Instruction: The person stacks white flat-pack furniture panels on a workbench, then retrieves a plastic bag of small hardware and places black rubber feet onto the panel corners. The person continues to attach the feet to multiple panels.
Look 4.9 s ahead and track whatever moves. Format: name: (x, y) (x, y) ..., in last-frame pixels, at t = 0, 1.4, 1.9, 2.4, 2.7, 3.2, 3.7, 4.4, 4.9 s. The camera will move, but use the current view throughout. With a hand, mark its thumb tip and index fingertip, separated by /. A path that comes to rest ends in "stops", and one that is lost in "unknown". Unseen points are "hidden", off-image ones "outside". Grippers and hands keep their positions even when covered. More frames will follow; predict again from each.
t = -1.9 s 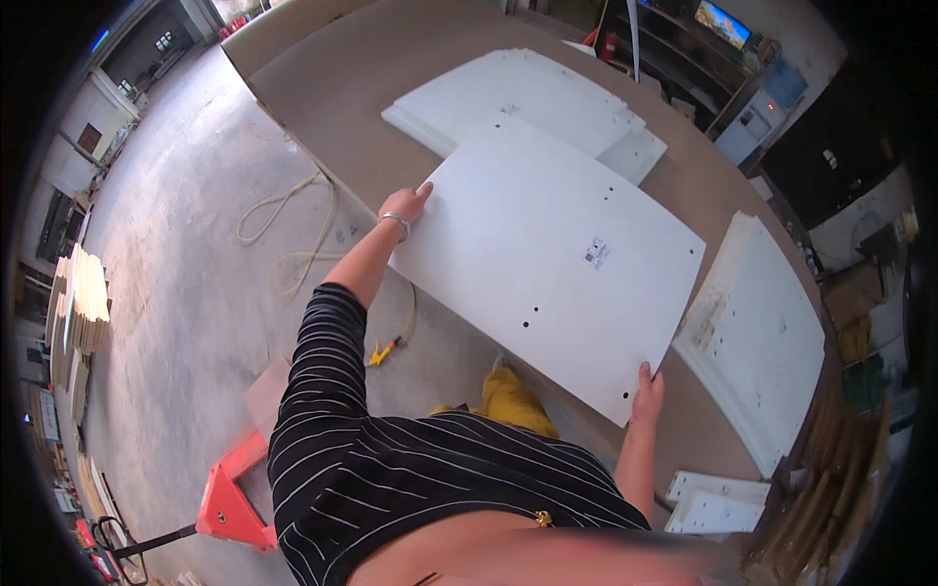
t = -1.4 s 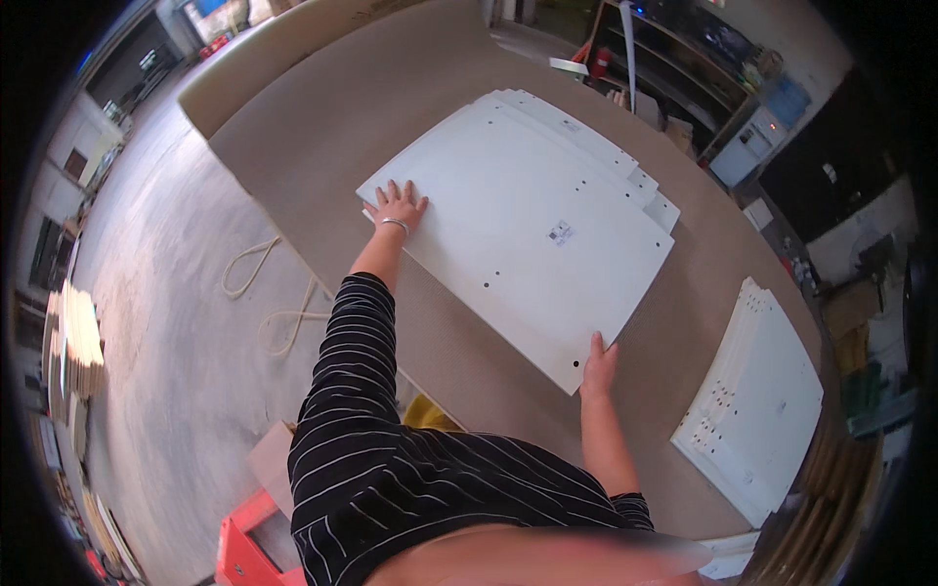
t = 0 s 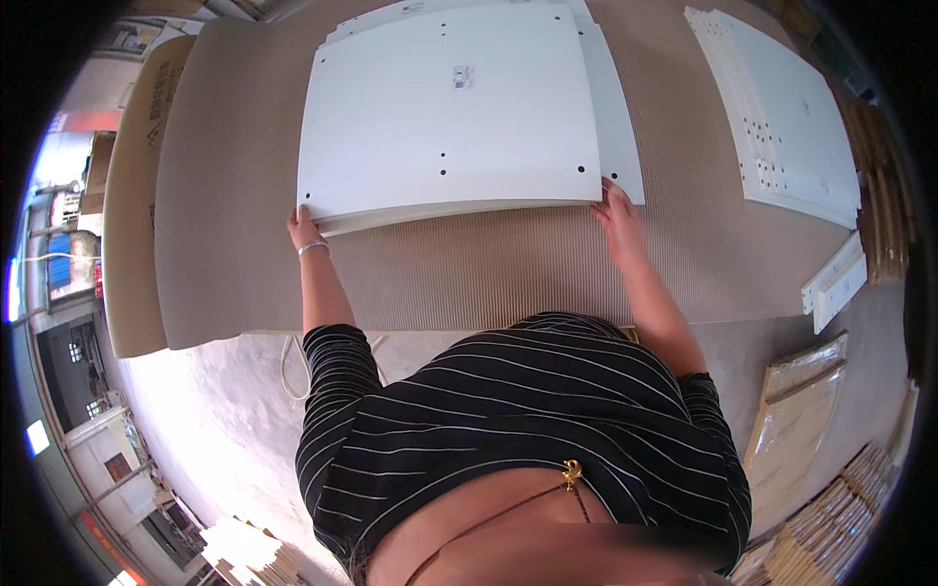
large white panel with corner and centre holes: (447, 110) (454, 129) (455, 118) (455, 118) (455, 118) (455, 118) (455, 118) (455, 118) hidden
large white panel with two corner holes: hidden (487, 266) (487, 248) (488, 311) (497, 398) (496, 348) (528, 142) (496, 80) (480, 132)
left hand: (301, 205)/(296, 207) (330, 229)/(324, 234) (359, 251)/(361, 264) (337, 346)/(351, 362) (360, 445)/(375, 454) (351, 426)/(373, 430) (409, 226)/(416, 243) (450, 174)/(403, 183) (371, 173)/(345, 176)
right hand: (614, 188)/(602, 182) (620, 179)/(633, 186) (609, 206)/(620, 200) (652, 284)/(650, 284) (677, 370)/(672, 368) (699, 310)/(687, 308) (699, 117)/(692, 134) (618, 45)/(621, 45) (629, 181)/(645, 179)

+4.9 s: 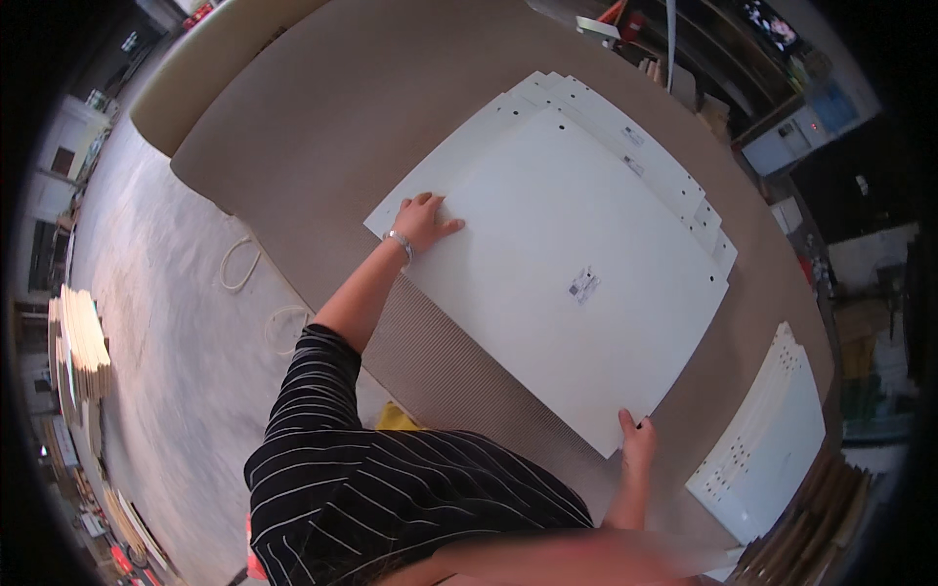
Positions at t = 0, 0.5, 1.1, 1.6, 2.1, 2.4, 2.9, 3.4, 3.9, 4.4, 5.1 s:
large white panel with two corner holes: (564, 278) (569, 270) (573, 258) (576, 256) (568, 248) (576, 257) stops
long narrow white strip: (700, 560) (700, 560) (700, 560) (700, 560) (700, 560) (700, 560) (700, 553) (644, 497) (606, 469) (596, 458) (589, 452)
short white drilled board: (695, 578) (695, 578) (695, 578) (695, 578) (695, 578) (696, 572) (690, 571) (626, 523) (589, 498) (577, 486) (557, 495)
short white drilled board: hidden hidden hidden hidden hidden hidden hidden hidden hidden (534, 486) (558, 472)
left hand: (461, 225)/(438, 199) (474, 214)/(456, 186) (458, 209)/(445, 189) (403, 208)/(412, 209) (425, 252)/(415, 231) (621, 515)/(644, 502) (667, 565)/(682, 546) (593, 503)/(618, 474) (556, 481)/(582, 442) (523, 516)/(517, 500) (538, 491)/(524, 486)
right hand: (621, 413)/(632, 418) (631, 402)/(633, 400) (647, 387)/(665, 387) (621, 393)/(635, 398) (657, 520)/(658, 522) (674, 578)/outside (668, 562)/(666, 567) (575, 514)/(576, 504) (544, 503)/(536, 494) (598, 504)/(616, 470) (624, 478)/(635, 450)

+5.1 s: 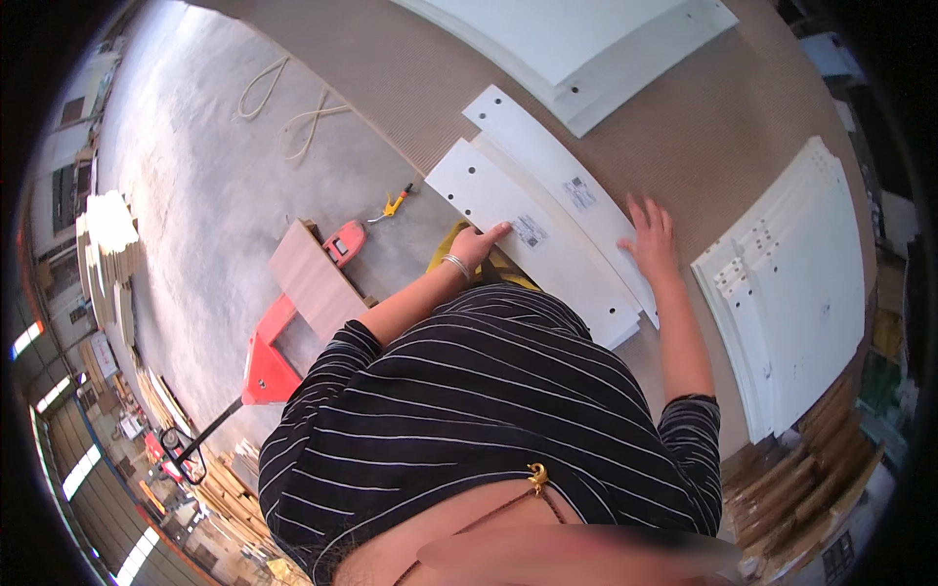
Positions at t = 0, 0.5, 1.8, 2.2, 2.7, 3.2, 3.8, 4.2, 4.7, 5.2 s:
long narrow white strip: (576, 193) (592, 187) (741, 343) (735, 339) (739, 352) (728, 360) (735, 353) (739, 353) (745, 358) (749, 360)
short white drilled board: (531, 237) (530, 232) (556, 239) stops
short white drilled board: (538, 217) (561, 215) (616, 325) (616, 325) hidden hidden hidden hidden hidden hidden
left hand: (506, 225)/(497, 230) (497, 217)/(488, 221) (702, 295)/(743, 274) (691, 290)/(737, 281) (718, 273)/(742, 232) (716, 260)/(718, 245) (701, 315)/(744, 297) (706, 312)/(746, 294) (711, 315)/(756, 304) (727, 290)/(742, 240)
right hand: (621, 244)/(632, 199) (600, 238)/(617, 190) (728, 372)/(756, 353) (727, 377)/(756, 359) (785, 392)/(789, 403) (778, 418)/(773, 422) (748, 407)/(744, 410) (756, 415)/(746, 412) (765, 409)/(757, 422) (770, 405)/(773, 420)

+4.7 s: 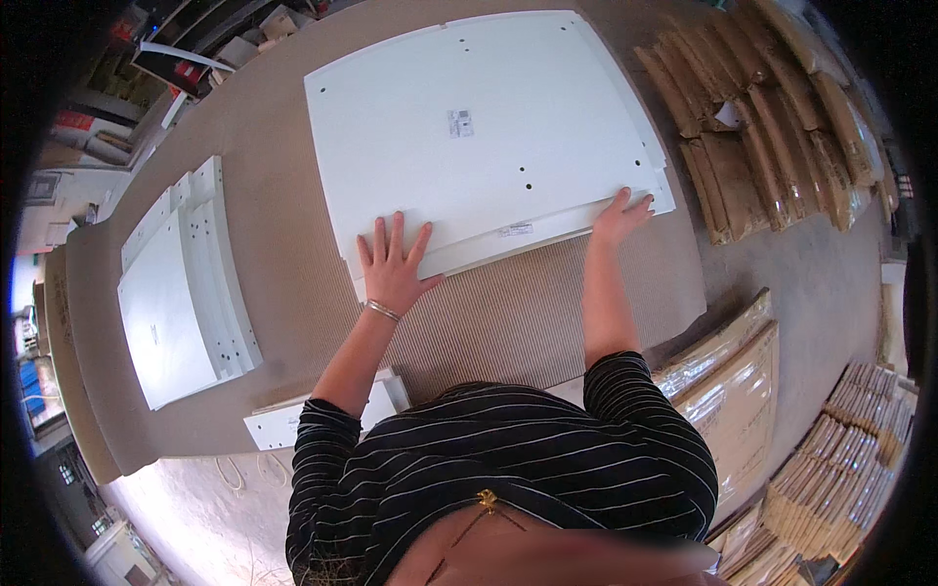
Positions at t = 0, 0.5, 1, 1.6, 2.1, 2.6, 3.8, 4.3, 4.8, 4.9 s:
long narrow white strip: (506, 239) (507, 234) (484, 243) (484, 243) hidden hidden hidden hidden hidden hidden
short white drilled board: (298, 422) (298, 422) (298, 422) (298, 422) (298, 424) (308, 407) (133, 224) (154, 228) (164, 219) (165, 218)
large white panel with corner and centre holes: (469, 132) (465, 124) (463, 128) (458, 97) stops
left hand: (439, 279)/(428, 223) (407, 260)/(354, 237) (382, 251)/(353, 250) (349, 285)/(326, 280) (295, 434)/(285, 435) (332, 397)/(358, 398) (161, 282)/(151, 273) stops
right hand: (625, 188)/(650, 198) (627, 174)/(657, 168) (648, 178)/(664, 171) (633, 190)/(660, 185) (371, 415)/(335, 384) (359, 415)/(314, 385) (163, 219)/(137, 208) (165, 229)/(157, 217) (166, 214)/(174, 191) (166, 210)/(178, 188)

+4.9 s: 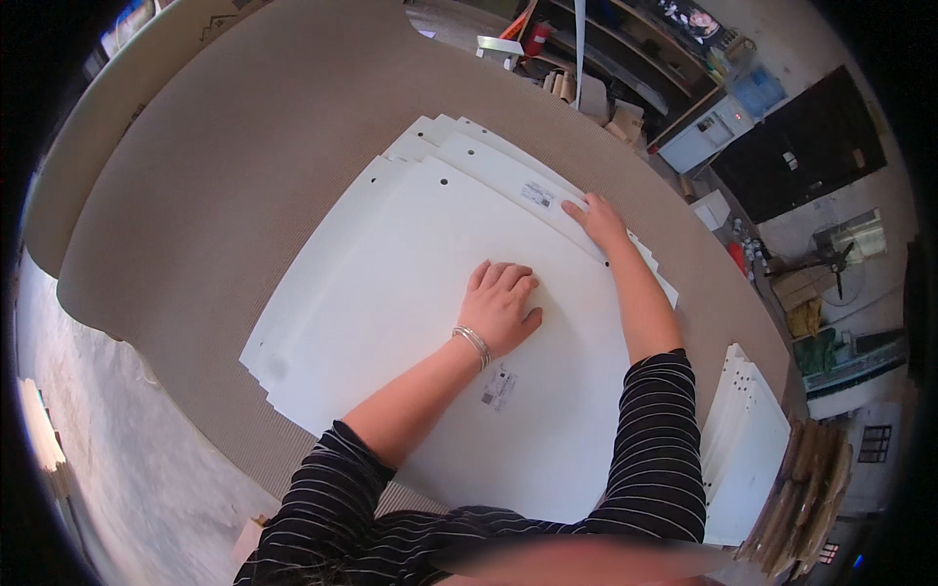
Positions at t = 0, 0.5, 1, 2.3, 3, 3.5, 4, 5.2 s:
short white drilled board: (539, 195) (611, 140) (544, 200) (531, 180) (531, 180) (531, 180) hidden hidden
short white drilled board: hidden hidden hidden (555, 573) (622, 545) (577, 178) (557, 216) (561, 222)
left hand: (534, 310)/(531, 284) (533, 312)/(532, 287) (531, 312)/(532, 285) (524, 287)/(523, 265) (402, 395)/(404, 363) (502, 345)/(501, 316) (507, 338)/(508, 313) (492, 530)/(498, 507)
right hand: (565, 204)/(585, 204) (645, 142)/(652, 156) (565, 206)/(577, 197) (538, 568)/(576, 537) (600, 567)/(636, 529) (555, 200)/(562, 147) (508, 249)/(523, 213) outside

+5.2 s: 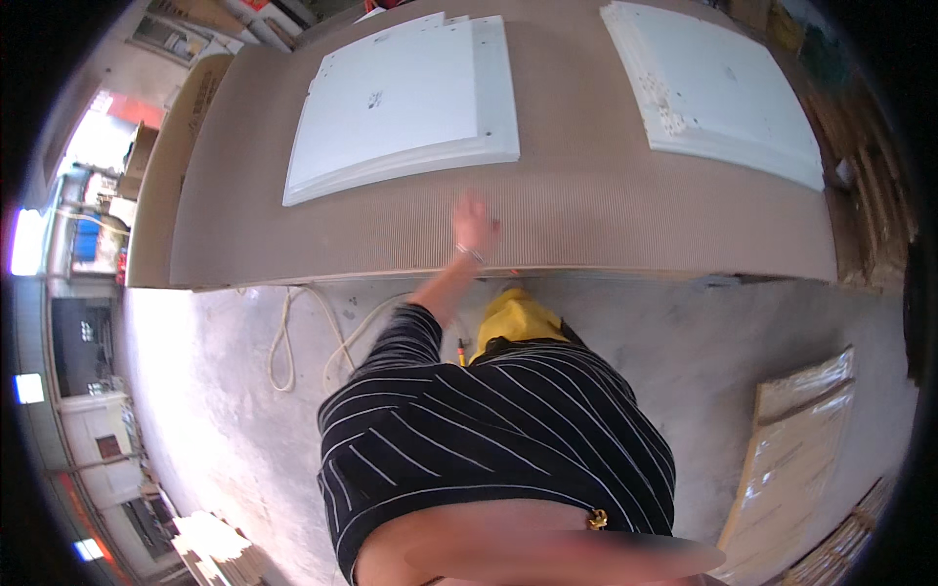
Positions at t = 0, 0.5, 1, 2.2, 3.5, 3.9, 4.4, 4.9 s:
left hand: (496, 226)/(480, 198) (666, 303)/(671, 298) (785, 242)/(788, 231) (795, 242)/(788, 222) (708, 14)/(698, 4) (680, 28)/(672, 26) (676, 37)/(668, 36) (549, 8)/(533, 4)
right hand: (643, 433)/(643, 428) (701, 383)/(707, 370) (736, 450)/(730, 451) (839, 239)/(835, 237) (722, 27)/(719, 30) (704, 6)/(705, 9) (661, 3)/(661, 6) (577, 14)/(576, 19)

